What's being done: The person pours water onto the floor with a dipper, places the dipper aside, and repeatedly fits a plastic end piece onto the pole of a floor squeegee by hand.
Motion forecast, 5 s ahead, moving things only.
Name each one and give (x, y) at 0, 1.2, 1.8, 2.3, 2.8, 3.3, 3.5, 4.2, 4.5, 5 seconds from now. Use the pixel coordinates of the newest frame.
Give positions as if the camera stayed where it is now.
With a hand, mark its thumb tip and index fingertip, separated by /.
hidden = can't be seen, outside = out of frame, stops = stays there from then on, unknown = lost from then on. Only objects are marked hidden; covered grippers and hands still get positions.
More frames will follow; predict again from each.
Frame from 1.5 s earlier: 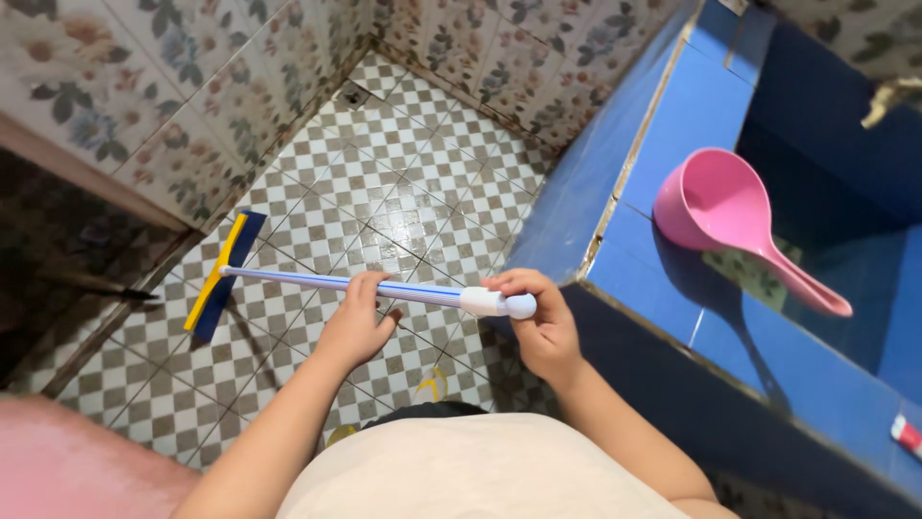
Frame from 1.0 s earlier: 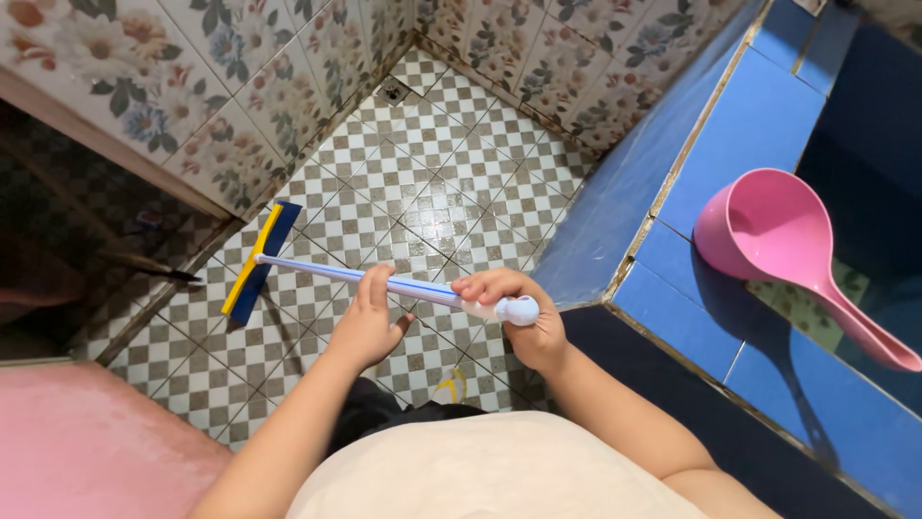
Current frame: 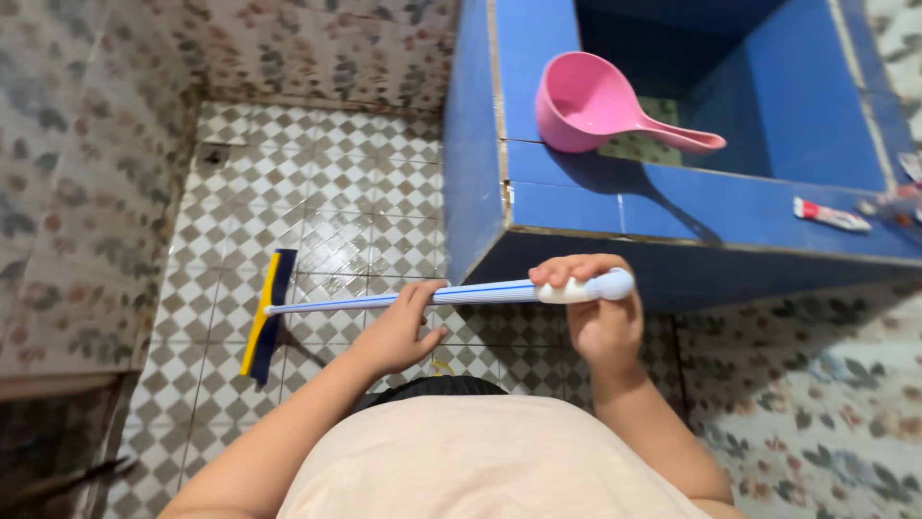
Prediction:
floor squeegee with blue-white pole and yellow-blue head: (425, 296) (367, 314) (316, 316) (320, 309) (303, 305) (285, 312) (301, 323) (369, 380) (367, 401) (398, 407)
left hand: (443, 333)/(442, 288) (373, 325)/(374, 303) (345, 321)/(331, 293) (350, 316)/(334, 287) (343, 316)/(327, 282) (331, 317)/(320, 290) (343, 333)/(335, 301) (374, 377)/(382, 359) (369, 396)/(378, 379) (379, 397)/(393, 379)
right hand: (602, 280)/(579, 277) (515, 301)/(506, 309) (433, 286)/(407, 303) (439, 280)/(414, 293) (450, 256)/(435, 264) (470, 269)/(462, 275) (500, 300)/(492, 305) (546, 429)/(538, 438) (544, 443)/(535, 445) (559, 494)/(557, 504)

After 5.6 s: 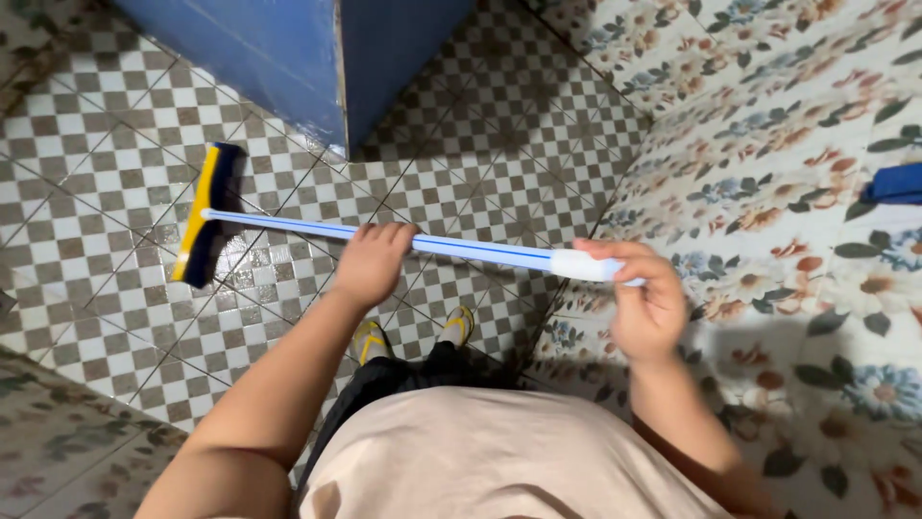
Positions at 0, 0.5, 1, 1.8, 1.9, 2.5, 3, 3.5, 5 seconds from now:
floor squeegee with blue-white pole and yellow-blue head: (403, 241) (572, 281) (623, 265) (667, 251) (649, 229) (597, 142) (679, 79) (649, 51) outside
left hand: (396, 252)/(412, 229) (541, 291)/(549, 269) (575, 272)/(584, 252) (568, 263)/(578, 239) (552, 248)/(565, 224) (539, 189)/(544, 170) (578, 150)/(580, 134) (560, 124)/(558, 106) (480, 34)/(471, 21)
right hand: (617, 269)/(620, 275) (909, 331)/(913, 348) outside outside outside outside outside outside outside

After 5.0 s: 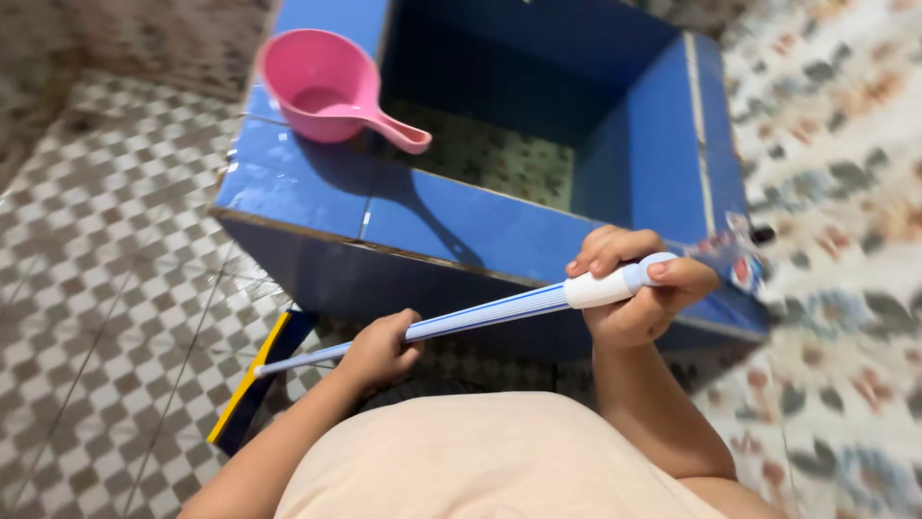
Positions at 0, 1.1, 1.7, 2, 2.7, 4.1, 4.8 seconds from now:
floor squeegee with blue-white pole and yellow-blue head: (432, 326) (443, 395) outside outside outside (549, 465) outside
left hand: (417, 345)/(417, 333) (423, 381)/(411, 369) (426, 486)/(419, 501) outside outside (512, 408)/(494, 403) (595, 471)/(566, 439)
right hand: (647, 275)/(658, 268) (641, 429)/(668, 409) outside outside outside (816, 442)/(824, 453) (785, 499)/(790, 503)

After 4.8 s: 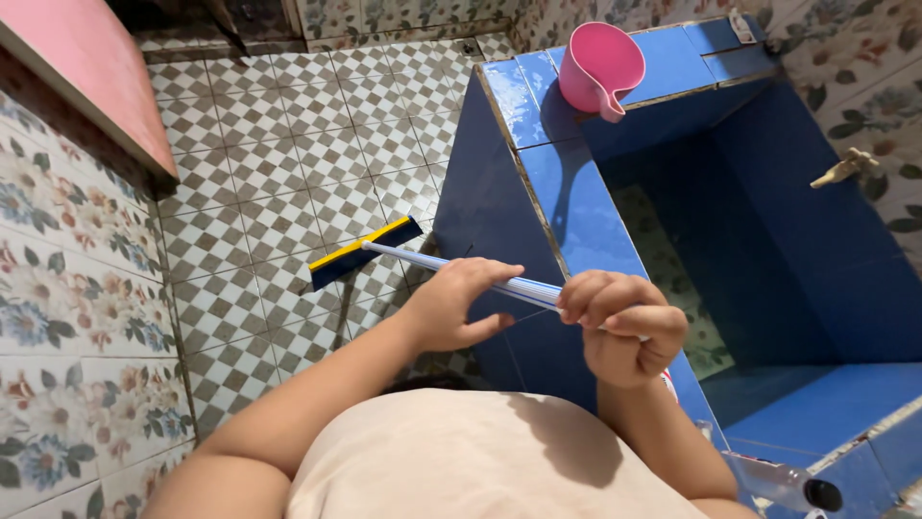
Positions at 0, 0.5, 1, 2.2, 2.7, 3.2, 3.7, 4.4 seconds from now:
floor squeegee with blue-white pole and yellow-blue head: (475, 274) (459, 280) (460, 279) (481, 285) (355, 266) (273, 267) (261, 244) (268, 40)
left hand: (504, 321)/(518, 270) (444, 284)/(400, 301) (454, 293)/(421, 309) (516, 329)/(505, 254) (433, 299)/(413, 226) (385, 298)/(369, 226) (382, 301)/(377, 228) (369, 189)/(380, 156)
right hand: (615, 319)/(615, 320) (585, 329)/(586, 330) (584, 317)/(586, 311) (591, 320)/(590, 332) (459, 291)/(457, 312) (384, 283)/(372, 298) (387, 284)/(382, 297) (382, 43)/(388, 47)

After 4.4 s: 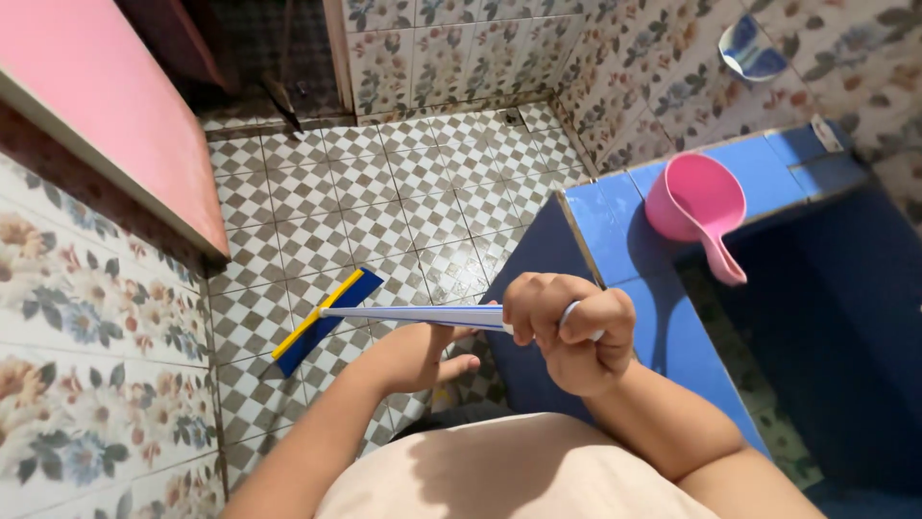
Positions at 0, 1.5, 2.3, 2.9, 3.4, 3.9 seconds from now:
floor squeegee with blue-white pole and yellow-blue head: (432, 314) (362, 126) (444, 70) (503, 111) (590, 141) (591, 154)
left hand: (475, 365)/(483, 320) (405, 239)/(394, 248) (402, 201)/(399, 187) (466, 157)/(475, 145) (559, 182)/(569, 179) (569, 197)/(583, 185)
right hand: (561, 324)/(571, 334) (511, 128)/(514, 140) (549, 85)/(533, 108) (613, 70)/(602, 100) (697, 139)/(671, 165) (729, 160)/(699, 183)

